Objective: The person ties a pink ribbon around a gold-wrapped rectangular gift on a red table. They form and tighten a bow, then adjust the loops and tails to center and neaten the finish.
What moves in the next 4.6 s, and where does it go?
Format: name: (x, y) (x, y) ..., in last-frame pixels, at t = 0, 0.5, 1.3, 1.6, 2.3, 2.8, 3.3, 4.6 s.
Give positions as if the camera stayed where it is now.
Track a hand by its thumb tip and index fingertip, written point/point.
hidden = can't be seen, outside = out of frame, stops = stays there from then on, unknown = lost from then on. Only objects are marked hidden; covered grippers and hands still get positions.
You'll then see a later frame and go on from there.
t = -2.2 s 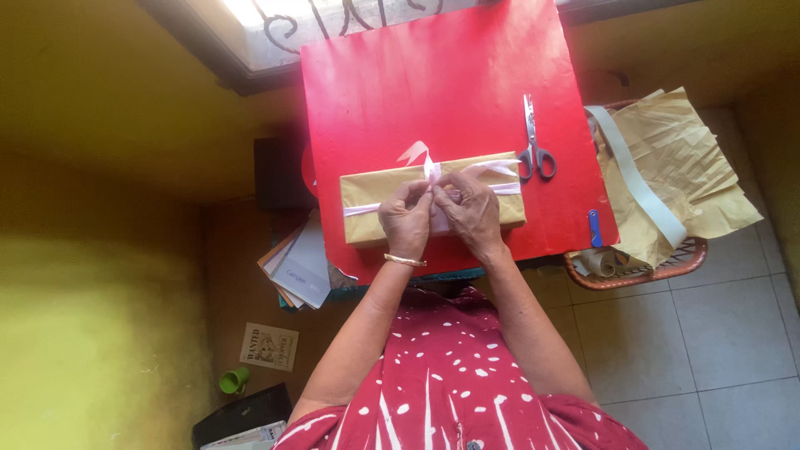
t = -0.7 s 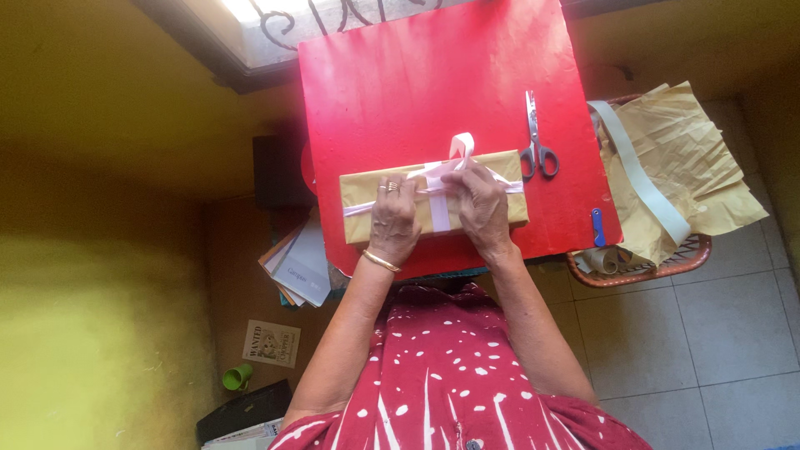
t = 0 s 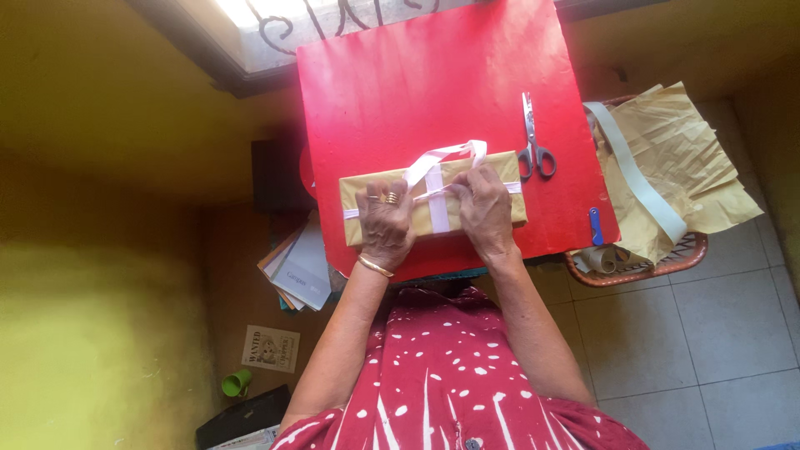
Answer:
left hand: (407, 203)/(406, 202) (408, 210)/(407, 204) (430, 196)/(437, 194) (437, 189)/(441, 184) (441, 185)/(444, 180) (436, 183)/(439, 178) stops
right hand: (453, 183)/(457, 187) (452, 185)/(457, 188) (447, 184)/(455, 188) (445, 185)/(456, 189) (448, 193)/(465, 189) (472, 175)/(481, 170) (475, 187)/(467, 179) (448, 193)/(457, 191)

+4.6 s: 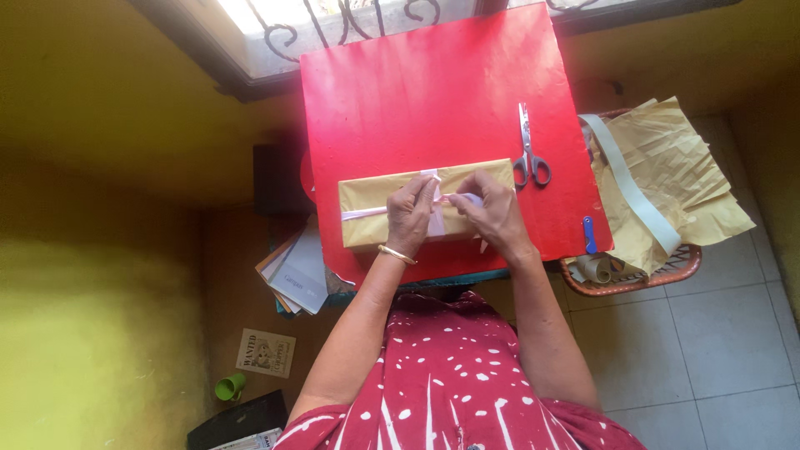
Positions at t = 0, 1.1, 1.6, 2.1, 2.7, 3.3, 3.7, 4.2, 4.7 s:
left hand: (435, 183)/(439, 179) (431, 185)/(436, 171) (430, 186)/(438, 172) (427, 187)/(425, 184) (429, 189)/(437, 186) (430, 194)/(438, 191) (426, 190)/(427, 189) (421, 183)/(417, 183) (422, 186)/(419, 183)
right hand: (452, 195)/(461, 193) (451, 194)/(455, 202) (447, 186)/(443, 181) (439, 196)/(431, 182) (435, 198)/(424, 185) (441, 182)/(434, 193) (439, 183)/(437, 186) (437, 202)/(433, 191) (430, 206)/(428, 199)

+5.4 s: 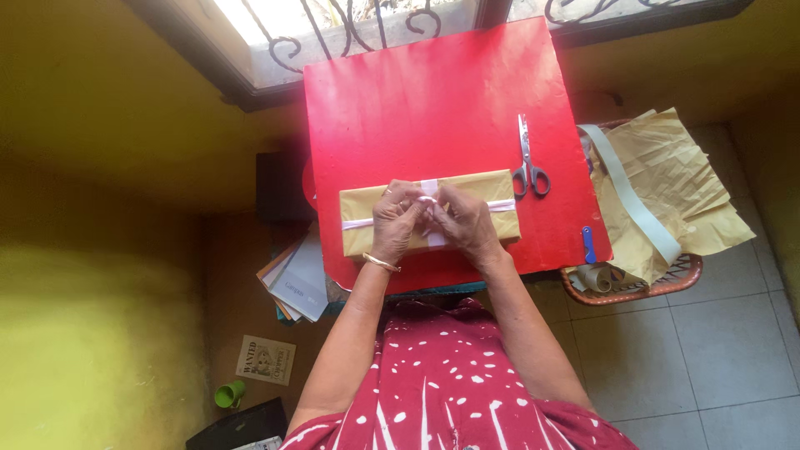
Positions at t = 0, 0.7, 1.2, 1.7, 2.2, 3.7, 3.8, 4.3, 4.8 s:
left hand: (428, 199)/(425, 197) (430, 208)/(426, 208) (435, 216)/(433, 217) (435, 219)/(429, 221) (432, 210)/(428, 212) (429, 215)/(428, 215) (428, 223)/(429, 221) (428, 236)/(432, 229) (434, 238)/(430, 231)
right hand: (428, 204)/(441, 205) (442, 200)/(444, 183) (449, 188)/(454, 176) (453, 173)/(453, 170) (431, 221)/(438, 210) (429, 201)/(444, 202) (436, 195)/(448, 200) (435, 182)/(446, 186) (450, 180)/(451, 183)

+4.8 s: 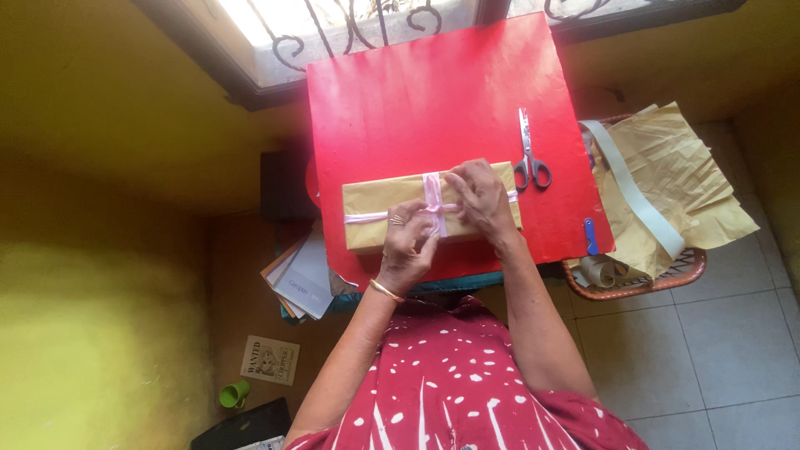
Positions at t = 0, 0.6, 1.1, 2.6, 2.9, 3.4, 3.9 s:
left hand: (433, 235)/(429, 227) (434, 208)/(429, 209) (414, 197)/(413, 180) (404, 189)/(401, 193) (410, 192)/(408, 176) (433, 207)/(420, 208) (422, 205)/(416, 209)
right hand: (449, 176)/(451, 180) (433, 196)/(442, 194) (446, 189)/(450, 186) (443, 238)/(457, 230) (445, 236)/(450, 235) (417, 189)/(437, 197) (435, 198)/(437, 198)

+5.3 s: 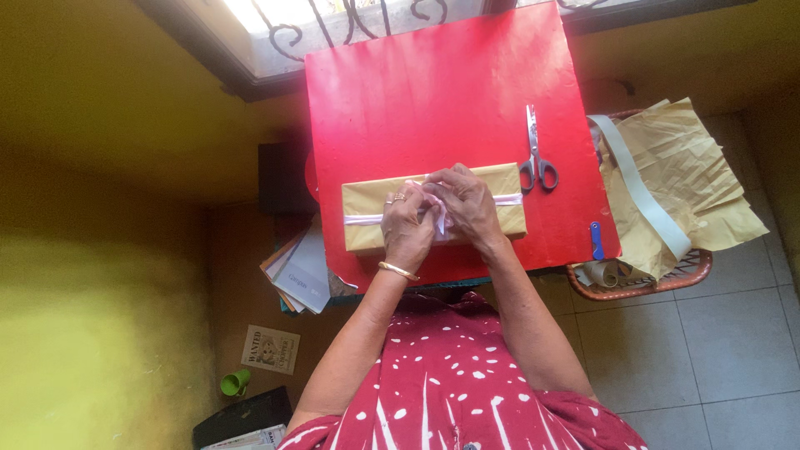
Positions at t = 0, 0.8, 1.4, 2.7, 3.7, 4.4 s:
left hand: (439, 206)/(431, 206) (427, 203)/(424, 201) (416, 199)/(410, 178) (429, 208)/(443, 198) (422, 208)/(412, 181) (411, 197)/(412, 196)
right hand: (427, 188)/(426, 184) (435, 226)/(447, 216) (443, 213)/(445, 205) (442, 213)/(445, 205) (475, 201)/(473, 190) (430, 201)/(436, 200)

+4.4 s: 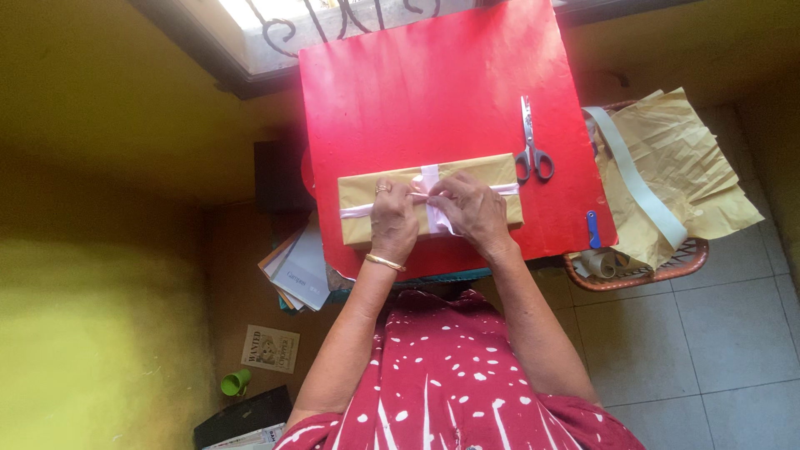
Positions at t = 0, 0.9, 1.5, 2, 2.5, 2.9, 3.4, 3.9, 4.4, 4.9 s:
left hand: (409, 196)/(410, 195) (420, 199)/(424, 178) (429, 226)/(440, 216) (404, 195)/(401, 181) (398, 202)/(395, 176) (417, 193)/(410, 199) (426, 198)/(425, 192) (419, 205)/(414, 206) (412, 205)/(418, 185) (432, 198)/(430, 202)
right hand: (428, 200)/(434, 198) (441, 214)/(449, 204) (447, 193)/(451, 188) (445, 202)/(450, 189) (432, 205)/(445, 182) (440, 227)/(428, 207) (429, 196)/(429, 186) (431, 188)/(435, 190) (444, 179)/(442, 179) (440, 178)/(440, 178)

